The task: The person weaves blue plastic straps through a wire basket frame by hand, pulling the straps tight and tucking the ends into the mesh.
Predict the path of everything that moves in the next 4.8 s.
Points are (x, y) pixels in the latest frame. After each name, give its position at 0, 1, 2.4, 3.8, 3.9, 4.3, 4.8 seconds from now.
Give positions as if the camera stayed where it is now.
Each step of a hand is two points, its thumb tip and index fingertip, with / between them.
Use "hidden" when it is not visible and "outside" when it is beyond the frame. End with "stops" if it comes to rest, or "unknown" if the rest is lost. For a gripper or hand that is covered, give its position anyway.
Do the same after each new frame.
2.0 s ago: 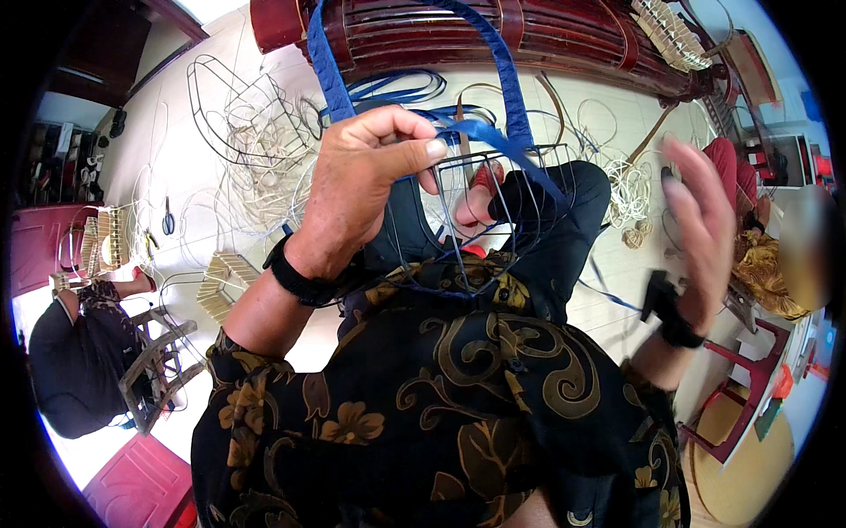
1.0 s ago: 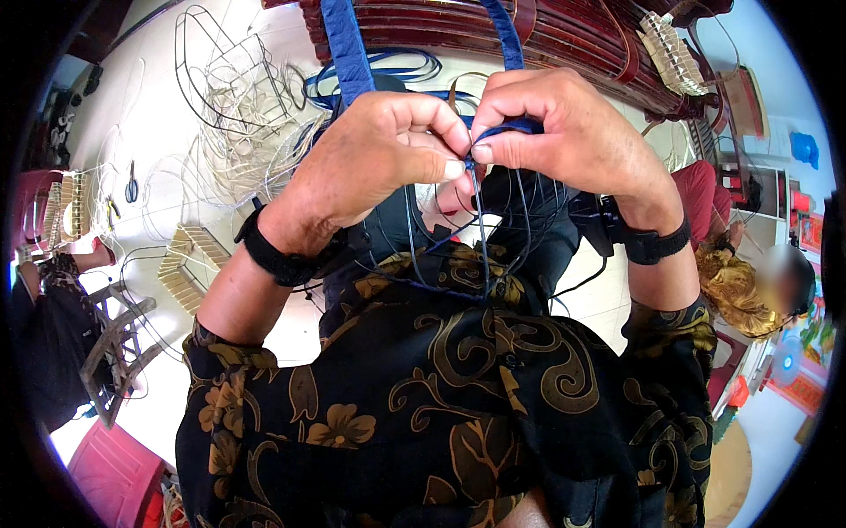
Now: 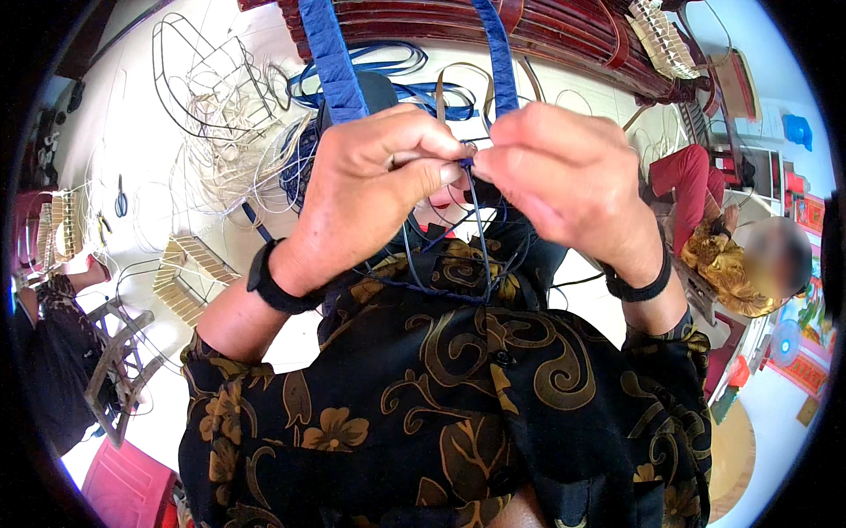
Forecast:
wire basket frame with blue handle: (452, 218) (482, 213) (491, 206) (482, 198) stops
long blue plastic strap: (469, 161) (466, 185) (460, 203) (513, 196) (514, 194) (520, 190) (532, 194)
left hand: (450, 177)/(460, 163) (457, 169)/(450, 182) (434, 159)/(431, 147) (443, 147)/(442, 166) (444, 147)/(443, 167) (461, 143)/(456, 164) (479, 126)/(463, 167)
right hand: (500, 179)/(504, 173) (482, 212)/(483, 186) (453, 139)/(431, 147) (453, 120)/(448, 119) (455, 118)/(451, 118) (488, 111)/(483, 110) (506, 129)/(509, 126)

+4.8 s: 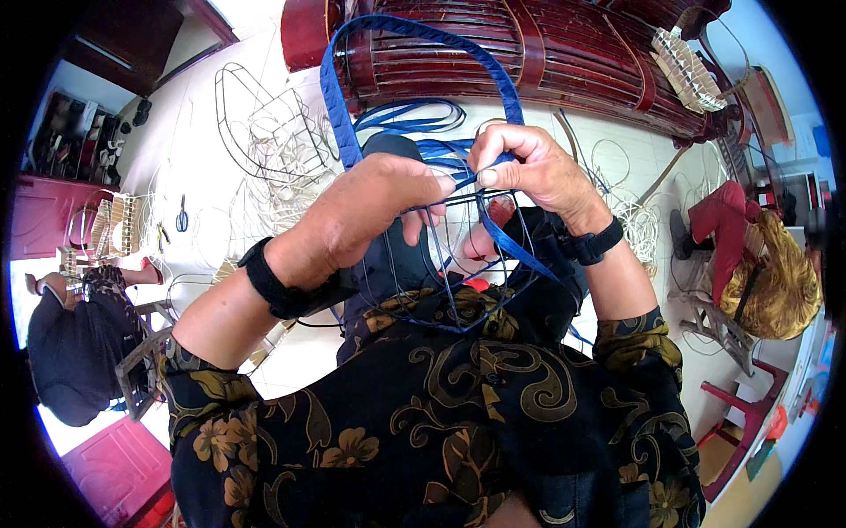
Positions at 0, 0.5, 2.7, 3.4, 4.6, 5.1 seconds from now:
wire basket frame with blue handle: (452, 244) (460, 248) (429, 252) (442, 277) (424, 263) (384, 264)
long blue plastic strap: (502, 238) (504, 234) (540, 283) (458, 276) (390, 273) (385, 257)
left hand: (444, 182)/(440, 216) (432, 213)/(431, 223) (316, 192)/(328, 197) (376, 232)/(385, 234) (331, 236)/(344, 232) (318, 228)/(330, 227)

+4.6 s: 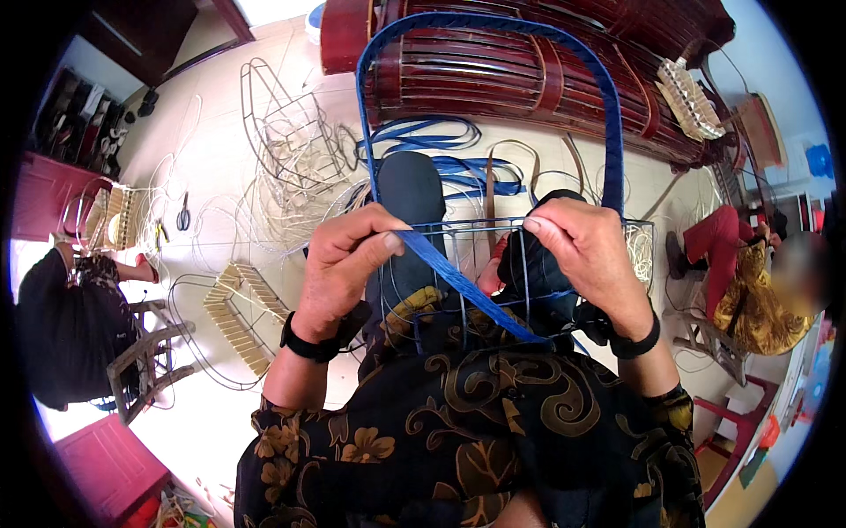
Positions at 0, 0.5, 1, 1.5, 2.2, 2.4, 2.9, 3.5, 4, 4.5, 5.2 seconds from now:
wire basket frame with blue handle: (489, 271) (452, 270) (465, 265) (479, 265) (481, 269) (482, 278) (578, 305) (586, 310) (571, 299) (463, 266) (452, 261)
long blue plastic strap: (456, 280) (450, 264) (459, 260) (463, 258) (466, 267) (470, 273) (379, 207) (397, 197) (394, 202) (425, 202) (436, 179)
left hand: (397, 240)/(409, 237) (380, 232)/(391, 231) (386, 222)/(398, 228) (384, 217)/(397, 217) (389, 220)/(393, 216) (386, 219)/(390, 212) (564, 266)/(605, 184) (576, 271)/(590, 220) (563, 293)/(613, 204) (395, 222)/(407, 194) (398, 206)/(410, 207)
right hand: (529, 222)/(537, 223) (486, 217)/(479, 198) (539, 188)/(515, 150) (517, 72)/(493, 74) (386, 227)/(426, 207) (403, 239)/(442, 229) (406, 221)/(422, 235) (412, 215)/(428, 230) (429, 209)/(444, 225) (441, 203)/(438, 213) (440, 190)/(440, 169)

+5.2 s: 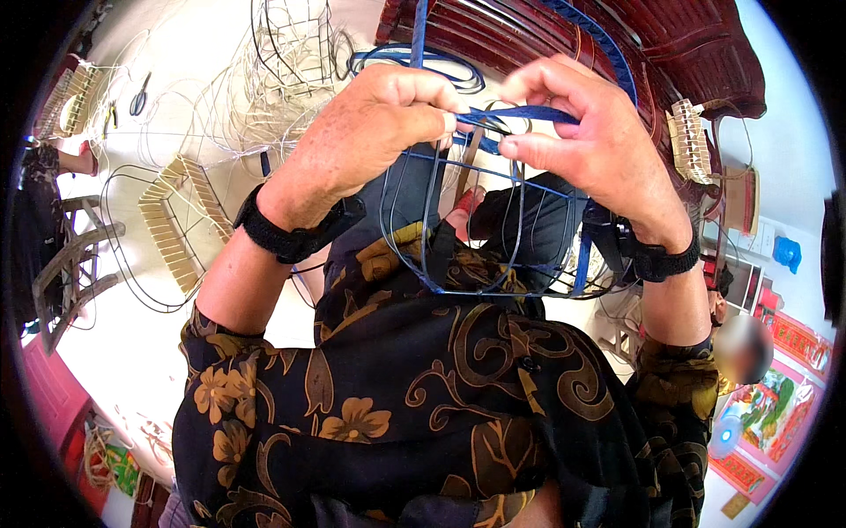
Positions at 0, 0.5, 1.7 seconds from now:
long blue plastic strap: (509, 115) (476, 110) (485, 134)
left hand: (449, 127)/(458, 133) (447, 132)/(445, 122) (443, 139)/(455, 129)
right hand: (513, 129)/(519, 106) (499, 109)/(509, 105) (525, 186)/(512, 154)

